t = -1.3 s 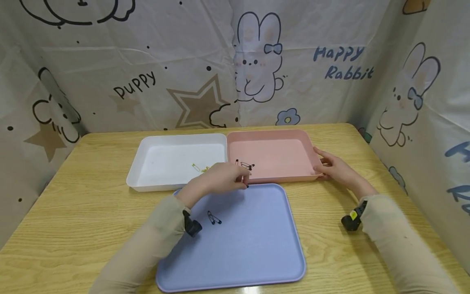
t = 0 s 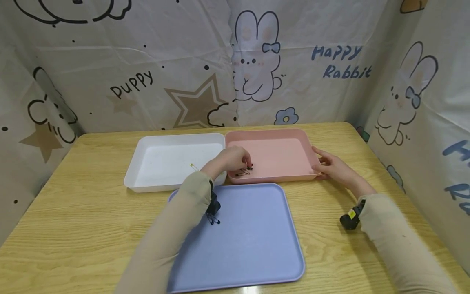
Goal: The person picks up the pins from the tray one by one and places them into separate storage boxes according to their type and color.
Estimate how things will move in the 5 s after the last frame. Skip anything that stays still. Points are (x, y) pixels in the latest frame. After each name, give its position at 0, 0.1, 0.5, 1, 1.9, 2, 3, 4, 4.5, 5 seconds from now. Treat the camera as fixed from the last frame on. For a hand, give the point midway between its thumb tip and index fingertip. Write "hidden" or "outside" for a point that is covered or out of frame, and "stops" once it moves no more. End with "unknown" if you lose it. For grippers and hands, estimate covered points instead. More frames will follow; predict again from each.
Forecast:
black safety pin: (215, 220) (215, 220) (215, 220) (215, 220) (215, 219) (215, 218) (225, 210) (240, 178) (242, 170) (243, 168)
left hand: (247, 166) (247, 165) (244, 166) (240, 180) (216, 218) (214, 219) (225, 209) (240, 178) (244, 170) (246, 163)

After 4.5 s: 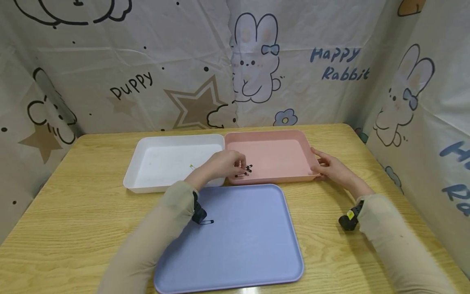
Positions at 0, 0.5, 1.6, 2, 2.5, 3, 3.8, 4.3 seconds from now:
black safety pin: (206, 222) (206, 222) (206, 222) (206, 222) (206, 222) (206, 222) (211, 222) (221, 208)
left hand: (243, 171) (246, 164) (243, 162) (238, 170) (219, 195) (212, 215) (212, 221) (221, 207)

